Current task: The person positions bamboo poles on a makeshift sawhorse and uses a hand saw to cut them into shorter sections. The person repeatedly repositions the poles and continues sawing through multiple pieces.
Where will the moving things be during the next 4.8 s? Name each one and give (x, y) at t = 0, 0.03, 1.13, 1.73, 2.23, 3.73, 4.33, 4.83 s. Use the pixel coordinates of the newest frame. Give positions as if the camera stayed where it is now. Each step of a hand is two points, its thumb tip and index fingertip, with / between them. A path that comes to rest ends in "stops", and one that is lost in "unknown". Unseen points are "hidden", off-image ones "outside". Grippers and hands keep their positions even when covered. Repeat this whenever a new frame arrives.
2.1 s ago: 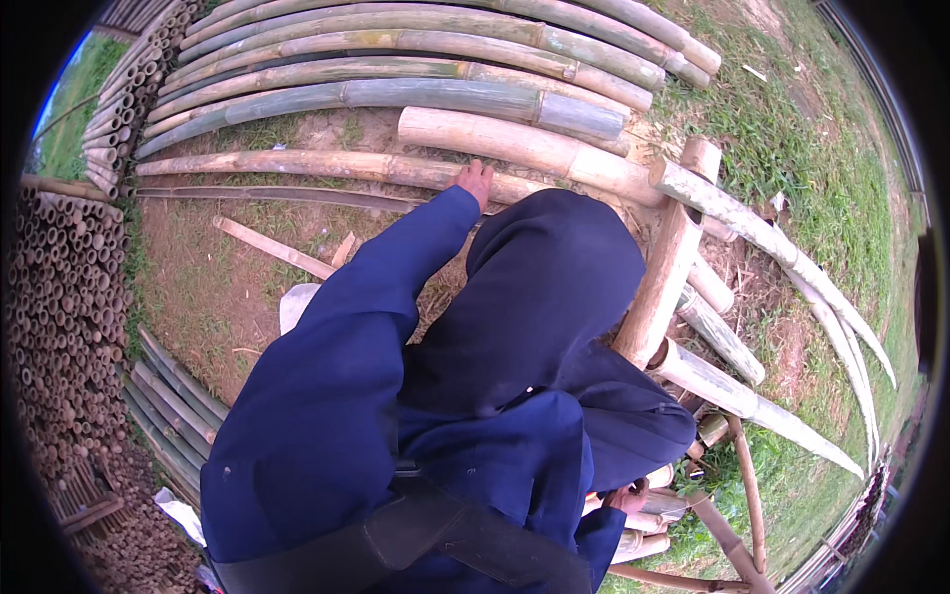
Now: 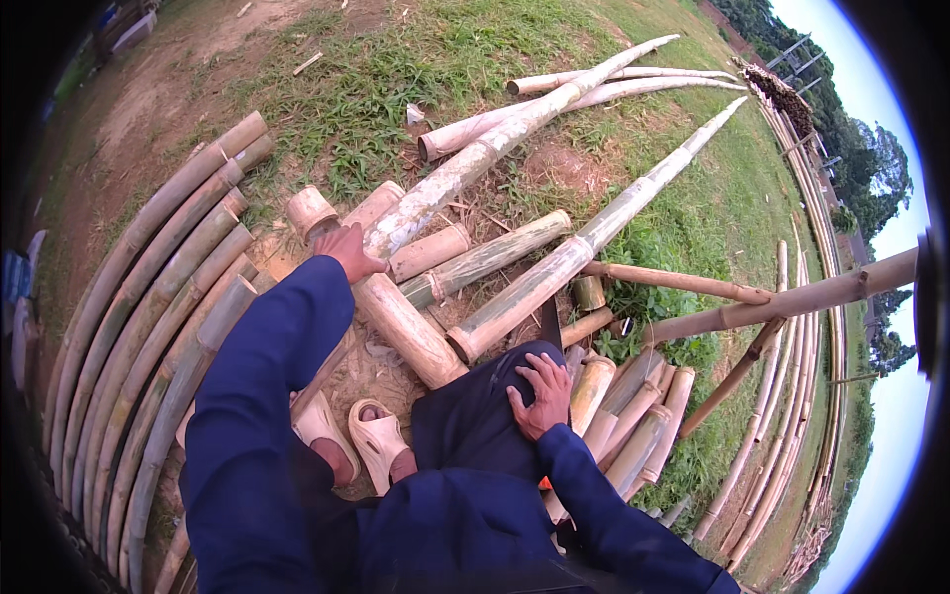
long mottled bamboo pole: (497, 141) (492, 143) (342, 275) (373, 245) (322, 273) (240, 336) (202, 355) (201, 378)
left hand: (381, 264)/(352, 233) (378, 271)/(350, 239) (156, 455)/(135, 411) (327, 329)/(300, 292) (255, 388)/(232, 357) (301, 298)/(282, 273) (207, 401)/(188, 361) (186, 486)/(156, 453)
right hand: (511, 388)/(519, 367) (513, 390)/(521, 370) (505, 380)/(508, 356) (511, 381)/(516, 357) (511, 382)/(515, 358) (514, 369)/(525, 346) (517, 376)/(524, 350) (388, 357)/(380, 338)

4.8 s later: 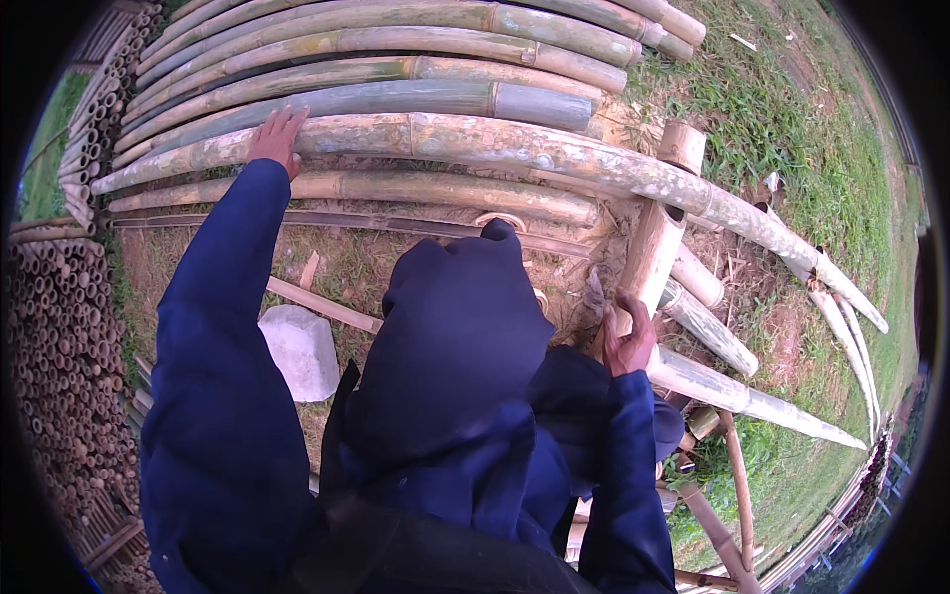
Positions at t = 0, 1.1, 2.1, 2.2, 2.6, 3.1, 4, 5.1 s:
long mottled bamboo pole: (549, 151) (362, 219) stops
thin bamboo measuring stick: (341, 220) (265, 199) (261, 152) (261, 153) (259, 154) (256, 167) (334, 149) (413, 118)
left hand: (294, 158)/(306, 106) (285, 176)/(299, 173) (296, 133)/(306, 127) (297, 135)/(305, 128) (285, 137)/(298, 128) (282, 150)/(293, 143) (340, 136)/(301, 134) (537, 163)/(551, 114)
right hand: (607, 310)/(620, 292) (572, 251)/(574, 224) (618, 217)/(622, 186) (623, 221)/(626, 189) (625, 214)/(627, 182) (610, 227)/(612, 197) (601, 205)/(609, 179) (681, 458)/(693, 456)

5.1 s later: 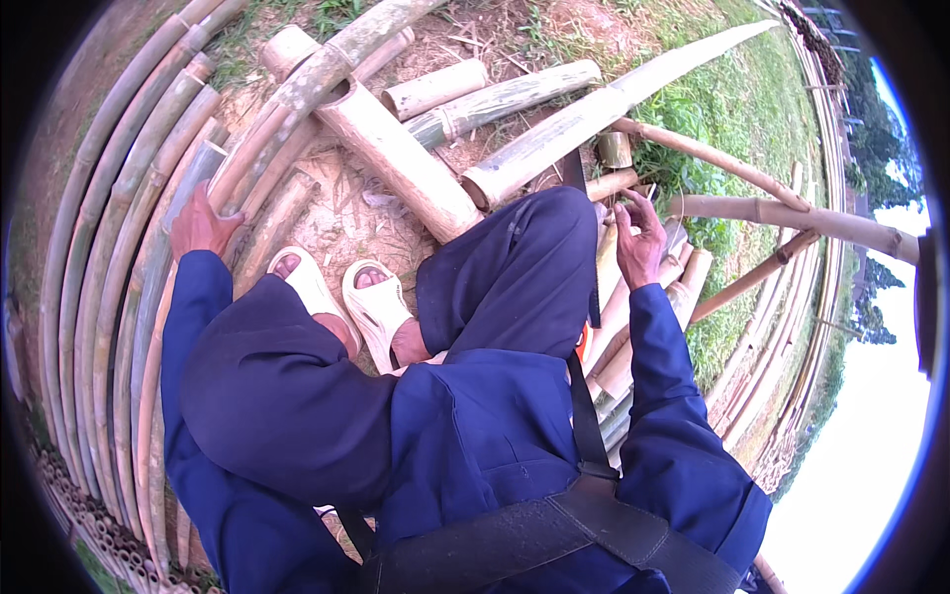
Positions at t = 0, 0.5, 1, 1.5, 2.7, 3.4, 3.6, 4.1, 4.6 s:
thin bamboo measuring stick: (160, 319) (149, 399) (155, 338) (158, 340) (169, 307) (165, 300) (159, 295) stops
orange-handled hand saw: (592, 304) (584, 294) (576, 282) (654, 277) (319, 130) (378, 192) (303, 118) (298, 117) (289, 112)
right hand: (619, 206)/(626, 191) (555, 345)/(555, 329) (546, 318)/(549, 313) (638, 363)/(648, 352) (364, 202)/(367, 182) (420, 262)/(420, 243) (346, 185)/(361, 190) (344, 185)/(359, 190) (333, 181)/(347, 183)

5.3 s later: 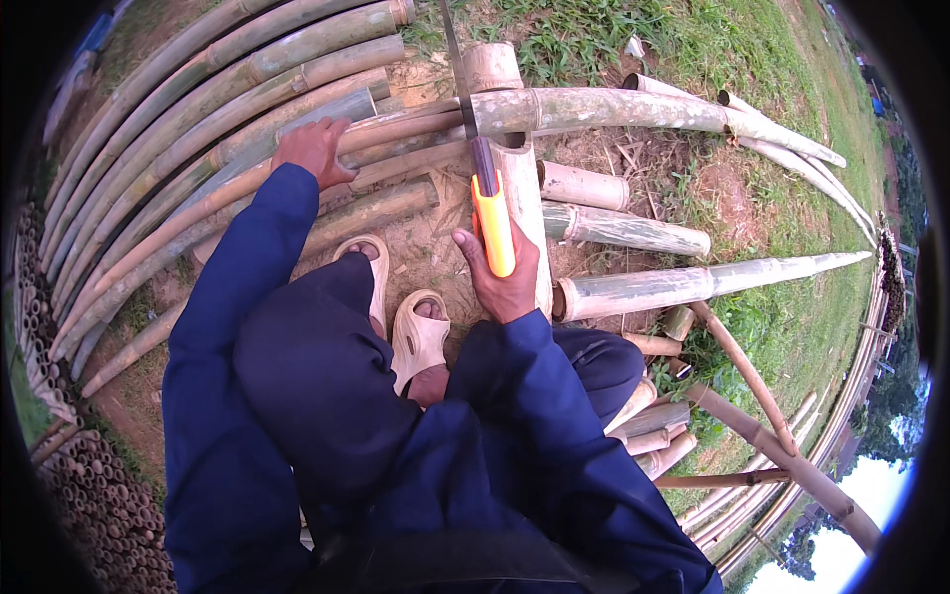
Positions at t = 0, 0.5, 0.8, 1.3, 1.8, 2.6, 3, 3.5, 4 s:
thin bamboo measuring stick: (232, 190) (234, 188) (238, 187) (223, 201) (228, 199) (240, 184) (212, 176) (210, 155) (210, 155)
orange-handled hand saw: (481, 151) (489, 159) (512, 319) (514, 317) (495, 180) (500, 184) (500, 170) (492, 169) (492, 173)
left hand: (348, 171)/(343, 122) (347, 171)/(344, 121) (344, 171)/(340, 121) (335, 157)/(331, 118) (339, 171)/(331, 123) (345, 161)/(335, 107) (292, 122)/(286, 110) (325, 190)/(325, 178) (352, 276)/(357, 245)
right hand: (456, 234)/(474, 225) (478, 232)/(486, 244) (499, 387)/(510, 354) (504, 383)/(508, 359) (464, 223)/(474, 226) (471, 221)/(480, 231) (473, 219)/(480, 226) (471, 218)/(479, 231) (472, 219)/(478, 233)

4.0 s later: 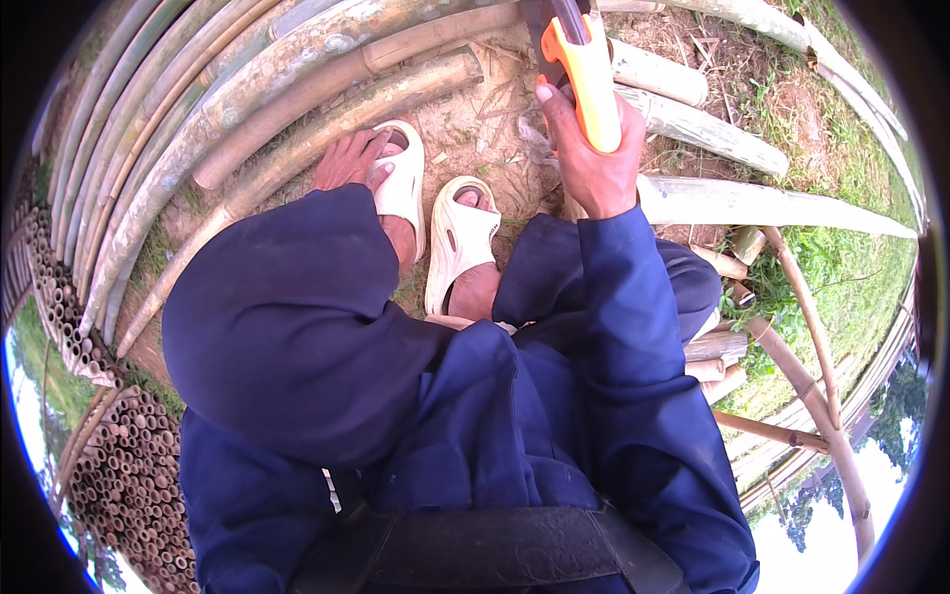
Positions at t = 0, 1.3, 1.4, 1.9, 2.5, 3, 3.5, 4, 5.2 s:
long mottled bamboo pole: (386, 12) (386, 12) (386, 12) (386, 12) outside outside outside outside outside
orange-handled hand saw: (567, 30) (574, 36) (573, 35) (560, 11) (557, 68) (580, 135) (561, 104) (571, 124) (585, 174)
left hand: (384, 166)/(388, 130) (382, 154)/(388, 146) (381, 155)/(388, 146) (357, 51)/(344, 3) (378, 44)/outside (375, 34)/outside (376, 38)/outside stops
right hand: (540, 85)/(548, 105) (544, 98)/(553, 101) (543, 99)/(555, 103) (540, 90)/(548, 99) (537, 168)/(547, 161) (564, 238)/(569, 231) (545, 202)/(554, 196) (552, 220)/(559, 211) (566, 254)/(572, 241)

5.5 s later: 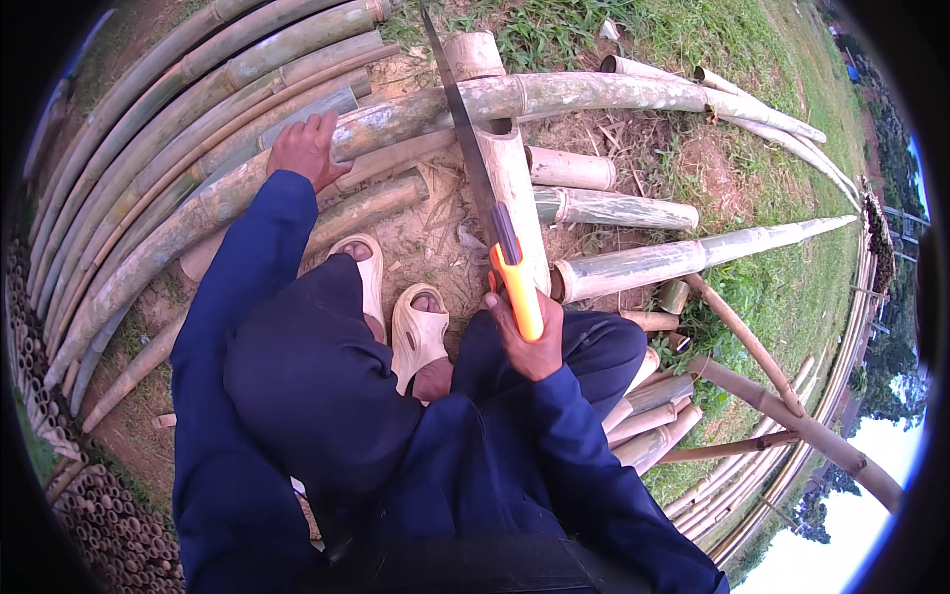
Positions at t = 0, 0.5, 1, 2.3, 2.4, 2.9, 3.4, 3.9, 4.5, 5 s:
orange-handled hand saw: (497, 220) (483, 181) (477, 159) (519, 276) (485, 167) (479, 164) (475, 162) (474, 156) (480, 190) (487, 196)
left hand: (341, 162)/(330, 113) (340, 163)/(328, 115) (342, 165)/(332, 117) (349, 163)/(333, 117) (354, 163)/(340, 117) (353, 164)/(337, 119) (352, 132)/(330, 119) stops
right hand: (488, 300)/(495, 288) (475, 263)/(486, 269) (469, 234)/(478, 245) (509, 343)/(515, 326) (480, 240)/(487, 244) (475, 238)/(485, 253) (466, 242)/(470, 234) (468, 228)/(479, 242) (475, 266)/(486, 268) (482, 275)/(489, 275)

